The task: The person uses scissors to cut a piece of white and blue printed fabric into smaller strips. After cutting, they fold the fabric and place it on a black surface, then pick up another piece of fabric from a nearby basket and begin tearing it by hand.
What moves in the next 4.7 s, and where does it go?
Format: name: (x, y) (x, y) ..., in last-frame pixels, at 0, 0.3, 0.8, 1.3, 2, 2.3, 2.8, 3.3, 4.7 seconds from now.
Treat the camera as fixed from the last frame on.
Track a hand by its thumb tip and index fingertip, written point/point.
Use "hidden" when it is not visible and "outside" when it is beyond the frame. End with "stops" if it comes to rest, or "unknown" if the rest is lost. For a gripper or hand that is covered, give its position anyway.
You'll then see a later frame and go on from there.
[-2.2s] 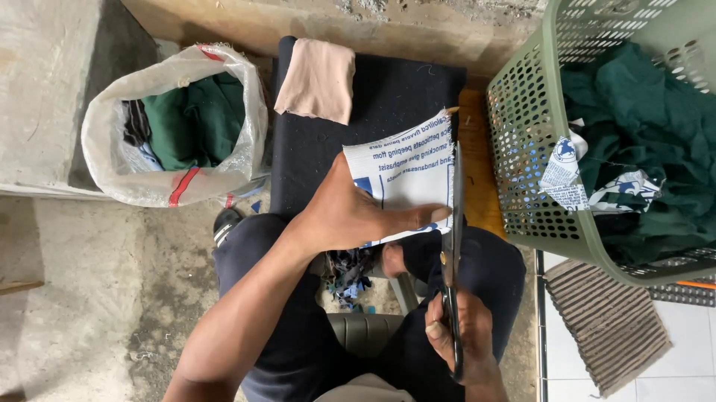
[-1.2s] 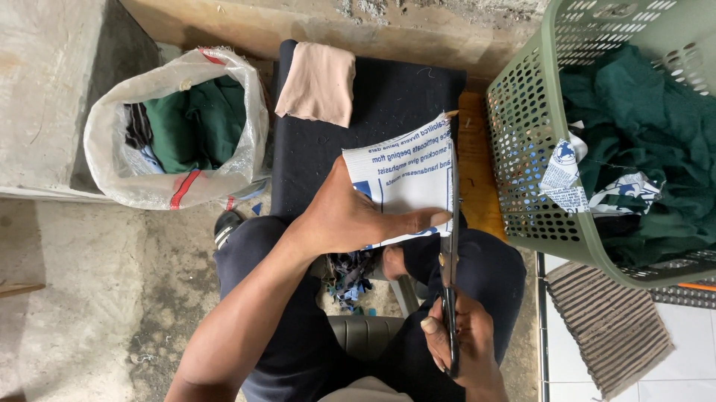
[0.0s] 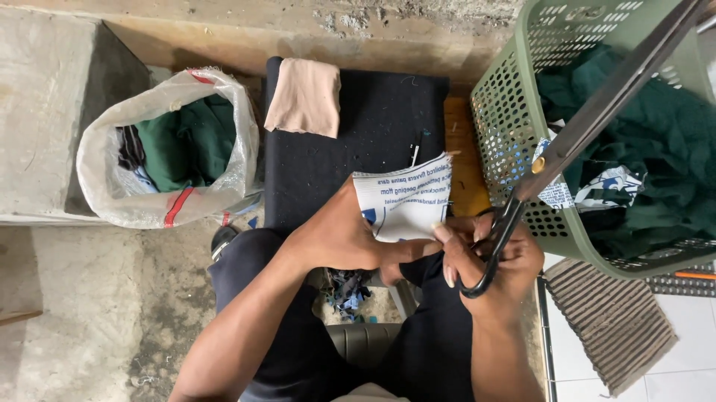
large black-handled scissors: (545, 168) (533, 185) (456, 249) (443, 263) stops
white fabric with blue printed text: (405, 201) (397, 196) (393, 192) (393, 186) (392, 184) stops
left hand: (428, 248)/(445, 199) (422, 225)/(433, 191) (423, 222)/(421, 192) (426, 222)/(421, 136) (424, 221)/(421, 176) (424, 219)/(422, 161) (421, 222)/(416, 180) (422, 222)/(413, 188) (420, 220)/(416, 180)
right hand: (442, 226)/(465, 241) (436, 244)/(470, 254) (444, 330)/(434, 299) (439, 340)/(431, 316) (432, 339)/(437, 321) (424, 335)/(440, 323) (426, 330)/(434, 328) (424, 324)/(435, 330) (431, 342)/(439, 327)

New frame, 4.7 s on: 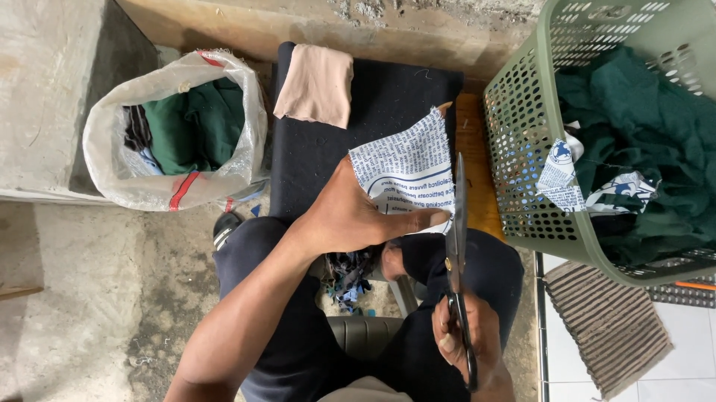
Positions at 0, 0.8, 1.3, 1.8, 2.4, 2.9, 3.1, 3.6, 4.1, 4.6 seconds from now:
large black-handled scissors: (454, 264) (453, 260) (454, 264) (453, 262) (452, 260) (452, 261) (472, 259) (485, 265) (584, 230) (485, 259)
white fabric with blue printed text: (408, 174) (407, 173) (408, 174) (407, 174) (407, 173) (406, 174) (410, 178) (415, 197) (435, 239) (401, 232)
left hand: (439, 215)/(438, 174) (441, 215)/(441, 148) (442, 216)/(442, 141) (439, 215)/(436, 167) (438, 215)/(437, 166) (437, 216)/(435, 165) (442, 222)/(442, 152) (446, 243)/(457, 147) (456, 279)/(477, 221) (447, 258)/(444, 163)
right hand: (438, 339)/(445, 324) (431, 323)/(441, 330) (440, 340)/(446, 329) (431, 326)/(443, 329) (430, 322)/(443, 331) (431, 322)/(440, 326) (454, 336)/(449, 318) (456, 341)/(457, 322) (473, 277)/(501, 287) (439, 327)/(452, 310)

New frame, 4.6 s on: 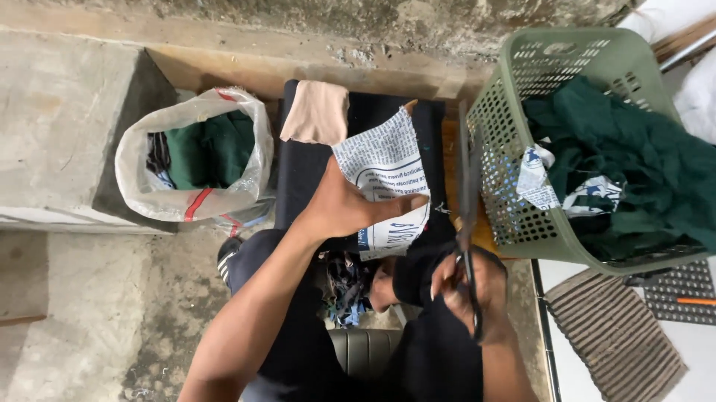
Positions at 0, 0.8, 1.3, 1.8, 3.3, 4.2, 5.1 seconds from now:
large black-handled scissors: (465, 227) (435, 225) (434, 229) (430, 225) (429, 226) (472, 100) (446, 172)
white fabric with blue printed text: (388, 179) (380, 141) (380, 141) (377, 140) (376, 140) (385, 155) (368, 142)
left hand: (425, 197)/(417, 122) (411, 166)/(405, 118) (414, 164)/(399, 93) (411, 163)/(399, 92) (411, 163)/(395, 90) (408, 189)/(416, 150) (396, 159)/(386, 143)
right hand: (430, 286)/(442, 278) (429, 281)/(431, 278) (426, 285)/(432, 282) (420, 280)/(427, 278) (418, 279)/(427, 281) (407, 167)/(435, 171) (431, 229)/(423, 231)

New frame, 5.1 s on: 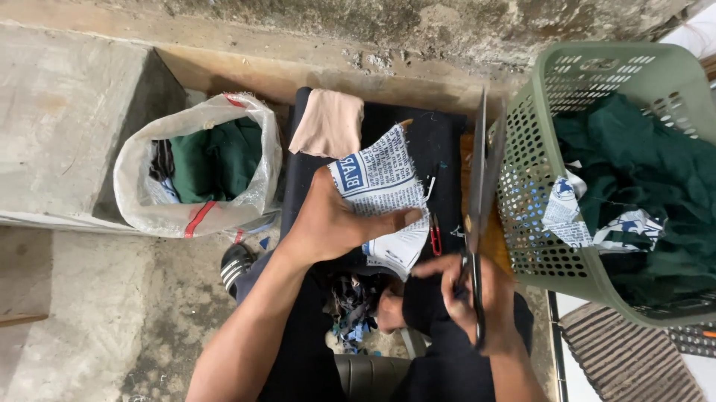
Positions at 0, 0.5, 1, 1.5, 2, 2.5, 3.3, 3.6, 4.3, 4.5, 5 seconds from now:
large black-handled scissors: (474, 227) (448, 279) (448, 280) (449, 279) (449, 279) (449, 279) (448, 280) (448, 281) (518, 184) (525, 185) (512, 208)
white fabric with blue printed text: (386, 192) (390, 187) (394, 191) (397, 191) (396, 192) (396, 190) (395, 190) (397, 192) (408, 212) (402, 213) (401, 209)
left hand: (417, 214)/(407, 195) (424, 217)/(416, 191) (433, 222)/(425, 200) (436, 225)/(415, 133) (435, 222)/(413, 133) (435, 223)/(415, 137) (434, 225)/(417, 142) (437, 229)/(420, 140) (438, 258)/(443, 168) (431, 258)/(443, 213) (429, 240)/(425, 209)
right hand: (456, 301)/(443, 289) (428, 335)/(439, 332) (437, 348)/(438, 334) (433, 343)/(438, 336) (434, 343)/(440, 335) (434, 341)/(441, 339) (435, 340)/(442, 343) (434, 338)/(442, 345) (445, 257)/(471, 265) (437, 246)/(473, 259) (433, 252)/(464, 262)

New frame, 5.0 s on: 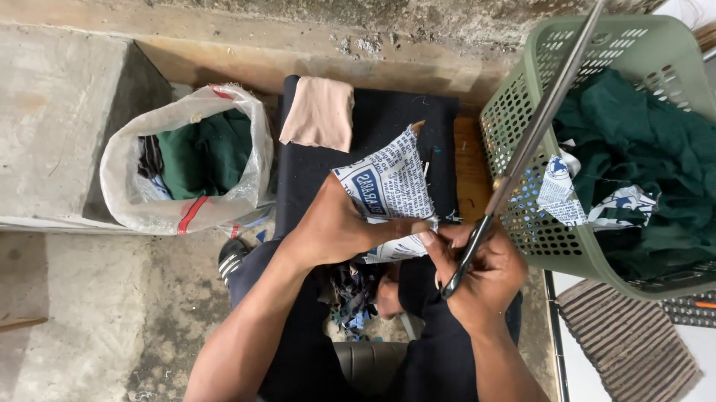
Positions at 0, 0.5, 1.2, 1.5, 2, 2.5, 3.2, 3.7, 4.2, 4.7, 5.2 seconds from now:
large black-handled scissors: (505, 185) (466, 256) (447, 265) (445, 263) (445, 262) (445, 261) (443, 258) (446, 265) (454, 260) (511, 187) (512, 201)
white fabric with blue printed text: (392, 192) (377, 185) (381, 183) (378, 182) (377, 182) (378, 182) (375, 181) (377, 182) (375, 182) (394, 206) (386, 206)
left hand: (421, 221)/(416, 190) (413, 223)/(400, 205) (418, 216)/(411, 167) (417, 215)/(404, 132) (415, 213)/(405, 161) (416, 214)/(404, 159) (415, 212)/(399, 181) (415, 213)/(394, 187) (412, 213)/(399, 188) (427, 236)/(433, 207) (409, 222)/(412, 200)
right hand: (427, 234)/(458, 243) (451, 332)/(450, 307) (436, 337)/(438, 314) (434, 332)/(436, 315) (438, 330)/(440, 319) (431, 324)/(438, 318) (429, 318)/(440, 323) (437, 336)/(439, 321) (437, 330)/(437, 314) (426, 248)/(461, 259) (427, 258)/(460, 267)

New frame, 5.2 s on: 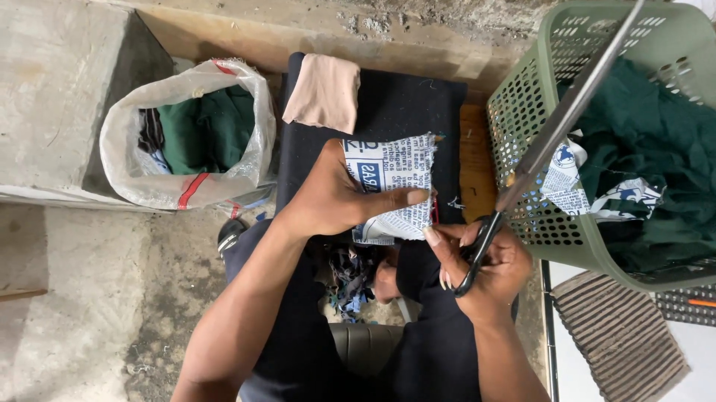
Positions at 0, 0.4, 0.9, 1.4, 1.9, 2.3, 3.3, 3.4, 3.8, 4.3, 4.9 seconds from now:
large black-handled scissors: (520, 181) (508, 161) (528, 166) (553, 163) (501, 209) (456, 252) (439, 252) stops
white fabric with blue printed text: (392, 181) (407, 190) (407, 205) (416, 195) (406, 174) (396, 159) (393, 153) stops
left hand: (415, 196)/(420, 173) (426, 213)/(438, 192) (421, 216)/(416, 214) (432, 198)/(411, 216) (420, 205)/(421, 175) (426, 197)/(410, 185) (427, 189)/(407, 162) (427, 187)/(409, 161) (423, 181)/(400, 171) (423, 181)/(411, 148) (426, 174)/(399, 166)
right hand: (431, 236)/(463, 247) (425, 231)/(460, 235) (438, 221)/(468, 226) (453, 215)/(481, 223) (457, 278)/(464, 266) (434, 320)/(434, 270) (426, 323)/(428, 304) (427, 320)/(429, 305) (430, 320)/(431, 303) (430, 324)/(427, 305) (425, 318)/(431, 307)

